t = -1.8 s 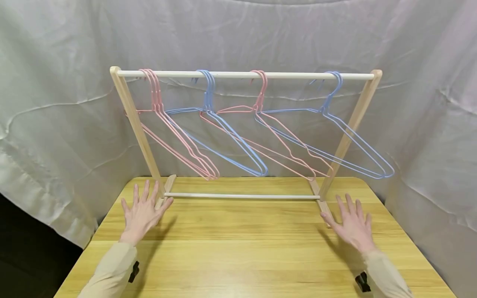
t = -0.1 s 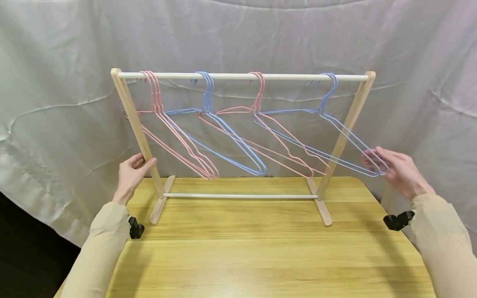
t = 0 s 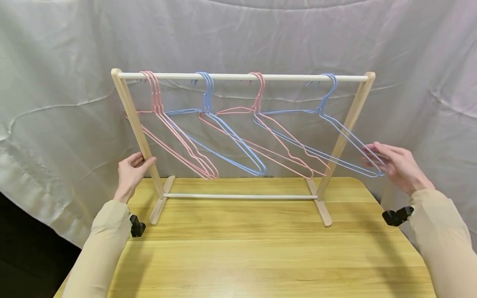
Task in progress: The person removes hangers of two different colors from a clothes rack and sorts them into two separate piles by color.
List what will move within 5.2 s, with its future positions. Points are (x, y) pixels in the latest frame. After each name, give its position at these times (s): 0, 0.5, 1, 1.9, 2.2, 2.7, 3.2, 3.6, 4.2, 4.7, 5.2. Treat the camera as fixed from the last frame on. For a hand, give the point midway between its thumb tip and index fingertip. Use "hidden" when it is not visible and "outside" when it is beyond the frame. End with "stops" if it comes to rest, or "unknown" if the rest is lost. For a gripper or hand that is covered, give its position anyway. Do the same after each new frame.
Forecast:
blue wire hanger: (323, 133) (323, 133) (324, 134) (333, 124) (340, 117) (346, 120) (359, 140) (369, 158) (384, 174) (394, 180) (382, 197)
right hand: (370, 148) (354, 143) (354, 142) (366, 135) (372, 129) (381, 134) (391, 161) (395, 185) (402, 212) (408, 218) (397, 228)

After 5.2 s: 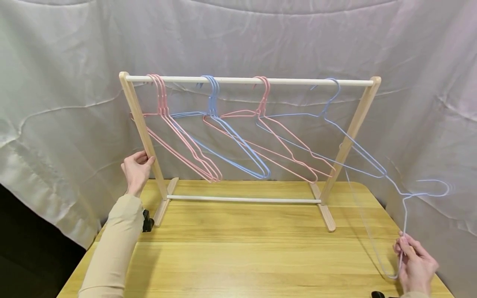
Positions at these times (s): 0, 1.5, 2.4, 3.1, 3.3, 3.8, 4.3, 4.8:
blue wire hanger: (388, 202) (363, 223) (360, 228) stops
right hand: (403, 235) (379, 240) (373, 245) unknown

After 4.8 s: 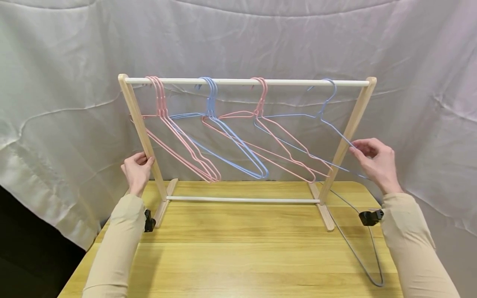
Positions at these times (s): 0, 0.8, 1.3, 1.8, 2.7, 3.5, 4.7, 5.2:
blue wire hanger: (320, 137) (324, 132) (328, 130) (331, 138) (355, 151) (373, 165) (388, 188) (379, 203)
right hand: (353, 147) (358, 146) (360, 148) (362, 158) (379, 183) (390, 204) (400, 222) (393, 233)

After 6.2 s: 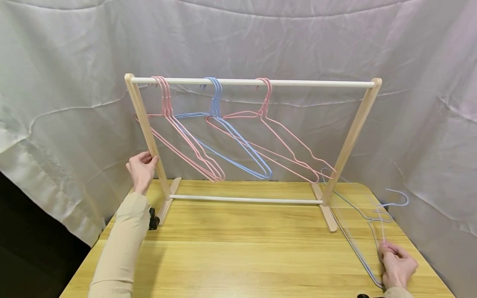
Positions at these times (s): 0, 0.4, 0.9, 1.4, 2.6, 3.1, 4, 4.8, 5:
pink wire hanger: (268, 136) (268, 136) (268, 136) (268, 136) (268, 136) (268, 136) (268, 135) (277, 131) (282, 129)
right hand: (382, 242) (380, 243) (377, 244) (377, 249) (370, 218) (335, 156) (304, 148) (315, 146) (320, 145)

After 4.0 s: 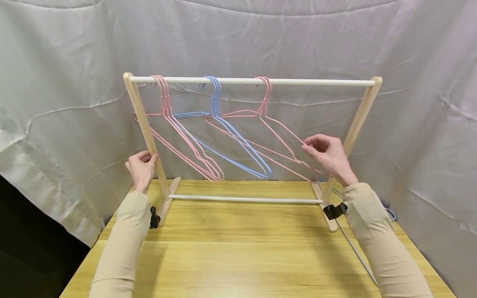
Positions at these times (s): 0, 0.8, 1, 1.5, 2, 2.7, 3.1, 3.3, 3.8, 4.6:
pink wire hanger: (268, 135) (276, 130) (281, 128) (292, 129) (297, 136) (288, 169) (280, 183) (275, 189) (265, 204) (246, 228)
right hand: (304, 147) (315, 145) (320, 145) (331, 150) (334, 159) (325, 186) (318, 198) (313, 204) (301, 216) (285, 231)

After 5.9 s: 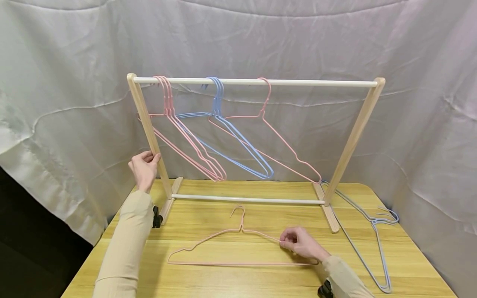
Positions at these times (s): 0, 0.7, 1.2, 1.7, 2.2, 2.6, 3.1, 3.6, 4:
right hand: (282, 244) (283, 245) (283, 245) (287, 232) (312, 155) (288, 148) (288, 146) (294, 144) (298, 156)

